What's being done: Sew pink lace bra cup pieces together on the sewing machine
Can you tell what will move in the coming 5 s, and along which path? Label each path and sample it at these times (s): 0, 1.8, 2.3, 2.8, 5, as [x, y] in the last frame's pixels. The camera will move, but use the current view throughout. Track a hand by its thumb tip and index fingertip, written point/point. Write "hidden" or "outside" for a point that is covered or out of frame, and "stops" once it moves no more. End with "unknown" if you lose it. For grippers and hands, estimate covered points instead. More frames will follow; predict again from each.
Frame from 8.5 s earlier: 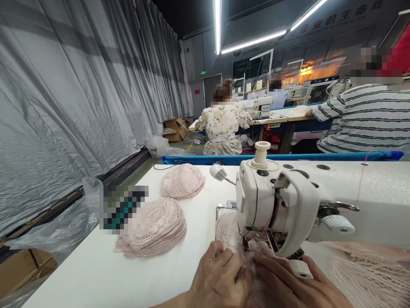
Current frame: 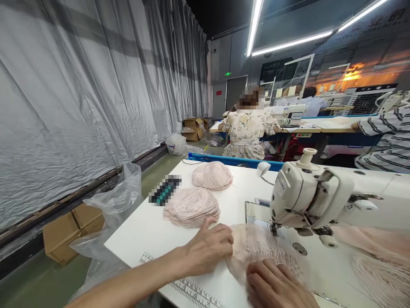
pink lace bra cup piece: [383, 281] outside outside hidden outside

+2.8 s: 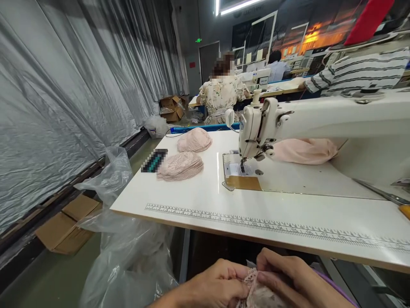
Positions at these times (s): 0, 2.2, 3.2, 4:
pink lace bra cup piece: [258, 293] [252, 283] [247, 289] [240, 287]
left hand: [264, 298]/[270, 304] [234, 288]/[243, 294] outside/[242, 304] [228, 294]/[225, 290]
right hand: [257, 271]/[269, 288] [277, 283]/[260, 265] outside outside/[252, 297]

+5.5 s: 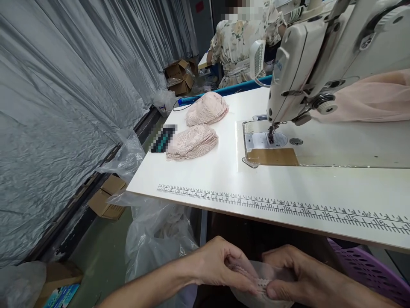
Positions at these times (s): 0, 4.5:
pink lace bra cup piece: [261, 286] [275, 295]
left hand: [266, 304]/[259, 285] [250, 299]/[268, 302]
right hand: [267, 297]/[283, 299] outside

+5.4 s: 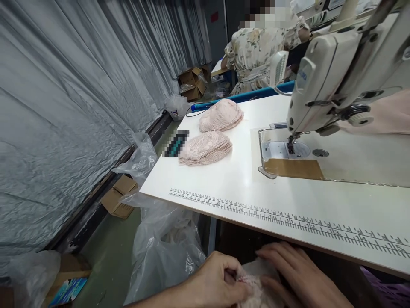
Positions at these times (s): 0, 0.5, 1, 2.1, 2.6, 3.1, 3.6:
pink lace bra cup piece: [258, 289] [247, 260] [257, 281] [266, 292] [270, 295] [271, 299] [273, 300]
left hand: [256, 292]/[242, 292] [240, 286]/[246, 264] [228, 267]/[242, 279] [267, 306]/[255, 301] outside/[270, 304] outside/[274, 306] [265, 304]/[268, 305]

